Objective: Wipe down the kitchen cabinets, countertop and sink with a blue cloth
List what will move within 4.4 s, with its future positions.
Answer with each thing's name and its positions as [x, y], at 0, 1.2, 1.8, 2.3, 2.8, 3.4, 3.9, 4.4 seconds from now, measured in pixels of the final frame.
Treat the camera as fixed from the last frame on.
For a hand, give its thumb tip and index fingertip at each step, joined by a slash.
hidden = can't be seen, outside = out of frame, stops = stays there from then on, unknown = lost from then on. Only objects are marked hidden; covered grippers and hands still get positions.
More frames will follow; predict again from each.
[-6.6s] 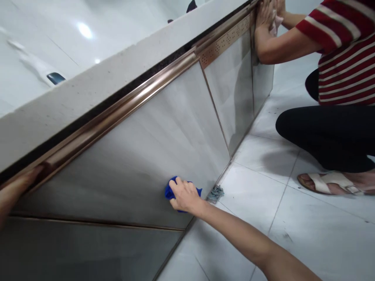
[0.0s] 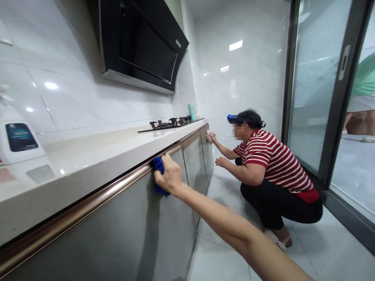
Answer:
blue cloth: [159, 172] [175, 163] [134, 199] hidden hidden hidden hidden hidden
right hand: [157, 172]/[158, 160] [175, 164]/[179, 149] [116, 210]/[124, 184] outside [39, 249]/outside [53, 222]/[35, 200] [50, 222]/[33, 197] [53, 222]/[38, 197]

